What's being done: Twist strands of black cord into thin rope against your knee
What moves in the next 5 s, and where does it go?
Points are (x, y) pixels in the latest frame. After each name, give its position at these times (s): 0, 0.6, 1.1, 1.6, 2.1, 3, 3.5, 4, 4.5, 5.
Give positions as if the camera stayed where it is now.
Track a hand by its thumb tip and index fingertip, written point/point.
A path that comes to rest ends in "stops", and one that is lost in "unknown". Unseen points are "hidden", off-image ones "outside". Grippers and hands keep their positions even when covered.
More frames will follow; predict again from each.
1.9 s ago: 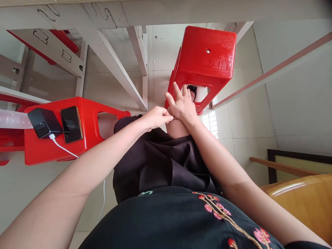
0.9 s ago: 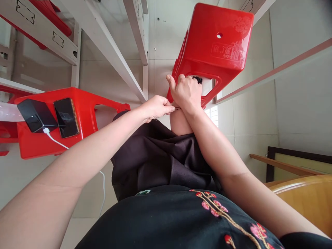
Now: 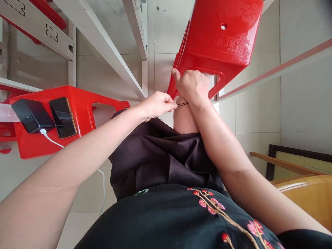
thin black cord strands: (182, 104) (195, 113) (204, 174) (201, 144) (225, 147) (206, 138) (206, 146) (213, 133) (204, 132) (204, 131)
left hand: (177, 108)/(173, 110) (192, 116)/(189, 120) (201, 173)/(198, 176) (198, 149)/(195, 150) (198, 147)/(194, 149) (199, 140)/(195, 142) (208, 147)/(202, 148) (203, 140)/(198, 141) (200, 136)/(193, 138) (201, 137)/(194, 139)
right hand: (175, 69)/(184, 84) (196, 117)/(192, 115) (209, 177)/(210, 179) (208, 143)/(207, 143) (254, 125)/(256, 120) (186, 163)/(186, 157) (208, 148)/(202, 144) (242, 119)/(248, 101) (213, 140)/(205, 138) (210, 142)/(206, 141)

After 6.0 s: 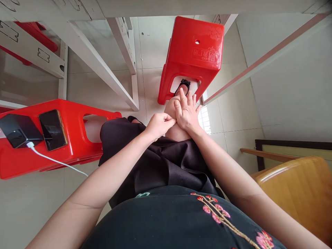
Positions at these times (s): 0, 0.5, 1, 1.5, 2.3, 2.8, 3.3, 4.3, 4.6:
thin black cord strands: (176, 120) (171, 119) (168, 115) (168, 115) (166, 112) (165, 113) (164, 112) (167, 111) (169, 111)
left hand: (176, 121)/(174, 124) (171, 119)/(167, 122) (167, 116)/(163, 119) (166, 116)/(162, 119) (163, 113)/(160, 115) (159, 111)/(161, 111) (158, 116)/(157, 111) (161, 114)/(162, 112) (167, 114)/(169, 111)
right hand: (175, 101)/(180, 89) (167, 98)/(173, 84) (160, 93)/(168, 81) (156, 92)/(167, 86) (158, 88)/(168, 87) (159, 86)/(169, 83) (159, 85)/(171, 83) (161, 82)/(171, 84) (163, 81)/(174, 77)

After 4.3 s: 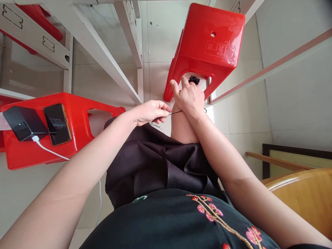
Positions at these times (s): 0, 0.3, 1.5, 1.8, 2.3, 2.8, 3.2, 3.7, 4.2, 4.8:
thin black cord strands: (176, 112) (179, 111) (167, 117) (166, 115) (172, 115) (171, 114) (170, 113) (171, 115) (171, 115) (192, 96)
left hand: (170, 115)/(171, 112) (177, 115)/(178, 111) (175, 122)/(170, 122) (172, 125)/(169, 122) (175, 123)/(174, 121) (173, 123)/(170, 121) (170, 124)/(172, 120) (174, 125)/(175, 122) (177, 117)/(176, 118) (168, 106)/(162, 112)
right hand: (173, 79)/(182, 82) (175, 78)/(186, 73) unknown

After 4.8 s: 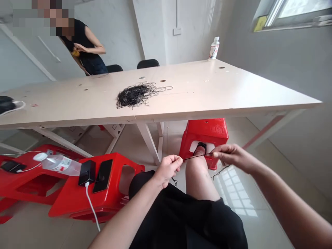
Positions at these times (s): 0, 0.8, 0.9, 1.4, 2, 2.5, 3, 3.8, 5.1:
thin black cord strands: (197, 156) (199, 165) (199, 164) (197, 163) (196, 163) (196, 162) (197, 174) (198, 169) (196, 169)
left hand: (185, 160)/(183, 164) (199, 165)/(198, 170) (198, 164)/(197, 169) (194, 163)/(194, 169) (189, 160)/(191, 165) (190, 157)/(188, 162) (181, 159)/(179, 165) (200, 167)/(196, 175) (198, 167)/(197, 170)
right hand: (214, 155)/(212, 159) (200, 165)/(197, 167) (199, 164)/(198, 170) (199, 164)/(200, 171) (201, 165)/(201, 168) (219, 164)/(221, 169) unknown

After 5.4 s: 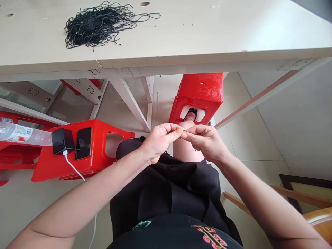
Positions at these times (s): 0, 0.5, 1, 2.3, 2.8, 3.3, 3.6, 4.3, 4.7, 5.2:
thin black cord strands: (184, 131) (185, 128) (184, 119) (168, 94) (173, 103) (170, 111) (169, 104) (172, 109) (171, 105) (174, 98)
left hand: (185, 130)/(185, 133) (171, 133)/(177, 128) (172, 122)/(172, 122) (145, 98)/(150, 100) (173, 103)/(179, 101) (167, 111)/(171, 115) (168, 100)/(168, 108) (166, 105)/(170, 110) (172, 102)/(173, 107) (163, 107)/(167, 103)
right hand: (182, 135)/(184, 138) (201, 125)/(200, 129) (202, 116)/(202, 119) (191, 91)/(190, 93) (174, 107)/(173, 111) (171, 112)/(172, 120) (171, 108)/(175, 115) (167, 114)/(166, 104) (169, 109)/(170, 112) (189, 92)/(188, 97)

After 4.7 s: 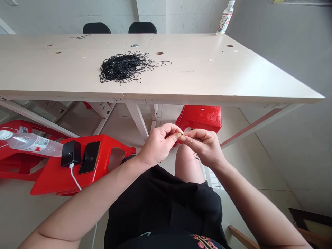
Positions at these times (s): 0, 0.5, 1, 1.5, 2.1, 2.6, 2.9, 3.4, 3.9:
thin black cord strands: (182, 135) (184, 130) (177, 124) (154, 77) (158, 70) (159, 71) (158, 67) (153, 83) (159, 113)
left hand: (183, 133)/(183, 136) (177, 137)/(179, 134) (164, 126)/(164, 127) (146, 79)/(144, 84) (152, 74)/(148, 68) (153, 74)/(150, 69) unknown
right hand: (180, 138)/(181, 140) (196, 127)/(195, 129) (193, 121)/(192, 123) (166, 78)/(167, 84) (169, 73)/(169, 69) (169, 73)/(168, 71) (168, 69)/(168, 68) (170, 80)/(174, 91) (183, 107)/(184, 118)

